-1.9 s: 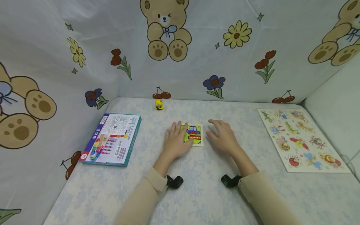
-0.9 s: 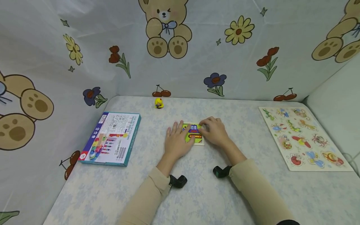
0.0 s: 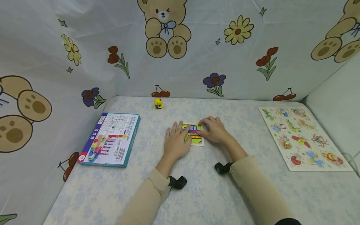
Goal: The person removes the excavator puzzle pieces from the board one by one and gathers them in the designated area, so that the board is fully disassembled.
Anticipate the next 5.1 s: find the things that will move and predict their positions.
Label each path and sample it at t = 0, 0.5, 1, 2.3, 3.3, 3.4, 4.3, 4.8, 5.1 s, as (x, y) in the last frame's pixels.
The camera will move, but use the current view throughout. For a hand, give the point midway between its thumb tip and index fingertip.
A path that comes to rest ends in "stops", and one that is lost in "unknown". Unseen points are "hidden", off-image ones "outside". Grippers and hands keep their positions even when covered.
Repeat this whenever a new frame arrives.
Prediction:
green puzzle piece with excavator track: (198, 140) (198, 140) (198, 140) (198, 140) (196, 140) (196, 140) (199, 140) (208, 139) (226, 140)
right hand: (201, 129) (201, 128) (201, 129) (199, 140) (199, 141) (199, 141) (201, 141) (210, 138) (228, 139)

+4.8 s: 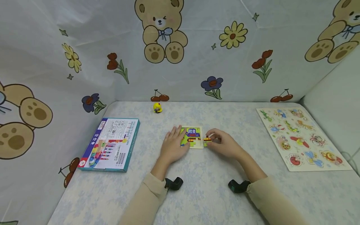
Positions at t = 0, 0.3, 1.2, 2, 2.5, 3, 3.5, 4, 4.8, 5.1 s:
green puzzle piece with excavator track: (207, 141) (225, 142) (249, 146) stops
right hand: (209, 140) (227, 140) (250, 144) (234, 139) (203, 135) (200, 135) (199, 136) stops

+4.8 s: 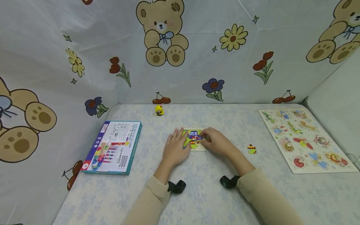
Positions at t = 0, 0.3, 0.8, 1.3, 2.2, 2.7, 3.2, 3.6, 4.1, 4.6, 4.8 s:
purple and red puzzle piece with excavator rear: (199, 138) (198, 138) (204, 133) (233, 130) (249, 134) stops
right hand: (203, 140) (203, 140) (209, 135) (238, 129) (253, 133) (248, 130) (209, 132) (202, 134) stops

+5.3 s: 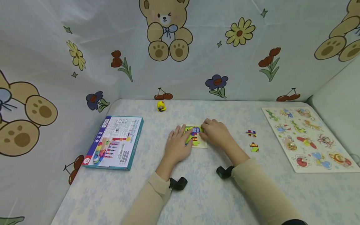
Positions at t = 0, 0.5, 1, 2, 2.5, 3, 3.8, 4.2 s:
green corner puzzle piece with cab window: (200, 129) (200, 129) (200, 129) (201, 130) (201, 129) (204, 128) (244, 115) (249, 118)
right hand: (203, 132) (203, 132) (205, 133) (201, 130) (202, 131) (205, 129) (245, 116) (251, 118)

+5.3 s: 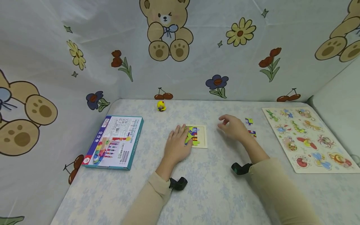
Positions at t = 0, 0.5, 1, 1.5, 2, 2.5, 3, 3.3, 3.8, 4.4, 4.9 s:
green edge puzzle piece with cab front: (193, 129) (193, 129) (193, 129) (193, 128) (192, 127) (214, 119) (233, 118) (235, 119) stops
right hand: (221, 123) (201, 131) (199, 131) (199, 130) (196, 127) (219, 119) (239, 118) (241, 119) (242, 120) (223, 121) (205, 129)

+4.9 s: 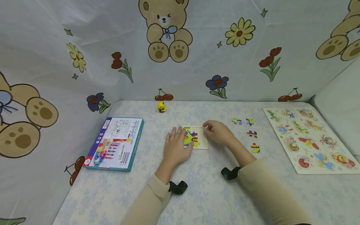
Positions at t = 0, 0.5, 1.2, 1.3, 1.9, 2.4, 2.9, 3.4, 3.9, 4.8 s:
purple puzzle piece with excavator body: (195, 136) (194, 136) (194, 134) (194, 134) (200, 131) (226, 131) (237, 131) stops
right hand: (205, 129) (196, 134) (195, 134) (195, 133) (201, 129) (228, 128) (239, 129) (240, 130) (226, 129) (199, 139)

